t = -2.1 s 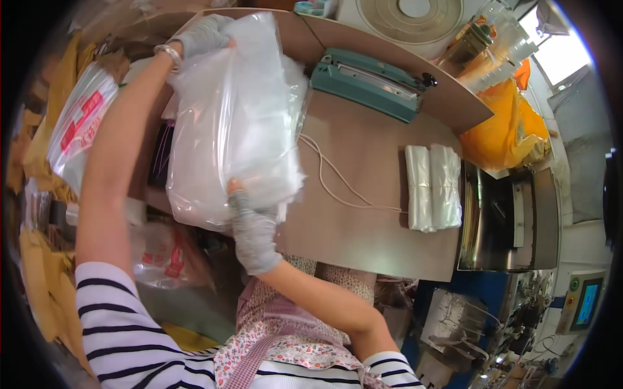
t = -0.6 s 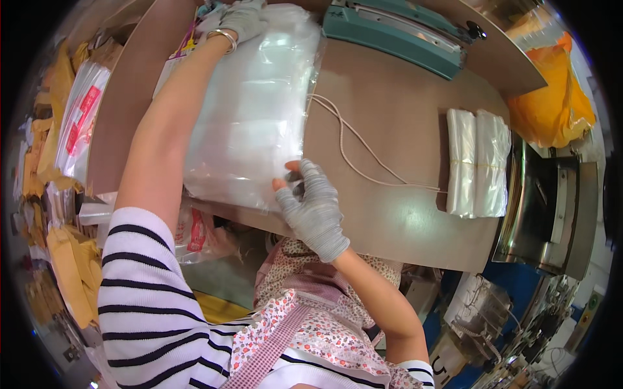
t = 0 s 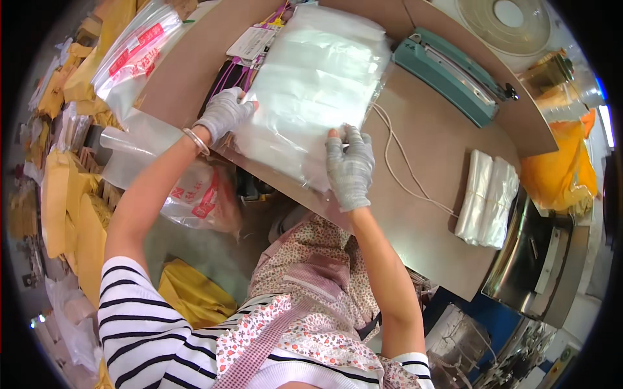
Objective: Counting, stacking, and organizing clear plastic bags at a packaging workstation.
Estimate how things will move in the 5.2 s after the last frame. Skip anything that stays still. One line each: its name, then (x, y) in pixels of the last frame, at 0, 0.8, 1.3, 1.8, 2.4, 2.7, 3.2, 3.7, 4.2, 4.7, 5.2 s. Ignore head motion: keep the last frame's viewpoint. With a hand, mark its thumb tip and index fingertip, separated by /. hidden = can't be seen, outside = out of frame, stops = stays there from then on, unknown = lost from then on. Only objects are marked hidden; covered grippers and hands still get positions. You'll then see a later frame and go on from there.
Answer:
folded bundle of clear plastic bags: (499, 202) (499, 202) (499, 202) (506, 201) (407, 203) (355, 168) (416, 185) (394, 244) (386, 245) (375, 252) (374, 254)
left hand: (258, 105)/(245, 99) (260, 99)/(251, 83) (326, 115)/(335, 84) (440, 207)/(439, 187) (407, 172)/(414, 171) (344, 125)/(363, 129) (418, 143)/(418, 138) (395, 208)/(409, 203) (381, 227)/(385, 214) (357, 208)/(369, 212) (363, 228)/(369, 226)
right hand: (335, 132)/(350, 128) (333, 154)/(351, 137) (454, 200)/(475, 191) (493, 212)/(509, 203) (424, 304)/(429, 299) (543, 264)/(543, 259) (505, 205)/(492, 191) (400, 253)/(396, 219) (408, 255)/(406, 231) (396, 262)/(400, 238) (406, 269)/(412, 248)

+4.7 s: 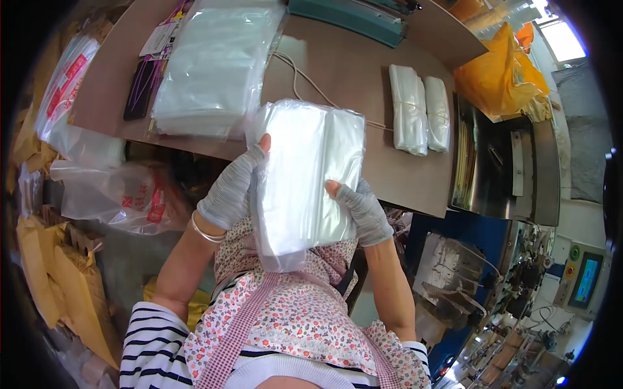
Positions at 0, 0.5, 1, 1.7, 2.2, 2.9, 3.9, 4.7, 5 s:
folded bundle of clear plastic bags: (307, 180) (306, 183) (314, 186) (311, 197) (319, 200) (313, 200) (309, 202) (323, 190) (320, 190)
left hand: (266, 135)/(287, 143) (283, 157)/(296, 160) (320, 176)/(315, 161) (298, 175)/(314, 170) (316, 177)/(318, 162) (300, 178)/(306, 170) (293, 189)/(302, 184) (308, 182)/(321, 172) (315, 182)/(318, 172)
right hand: (332, 184)/(334, 164) (343, 185)/(348, 168) (315, 198)/(338, 178) (331, 194)/(331, 170) (324, 201)/(341, 176) (336, 197)/(341, 180) (329, 199)/(351, 168) (314, 195)/(332, 162) (322, 192)/(327, 168)

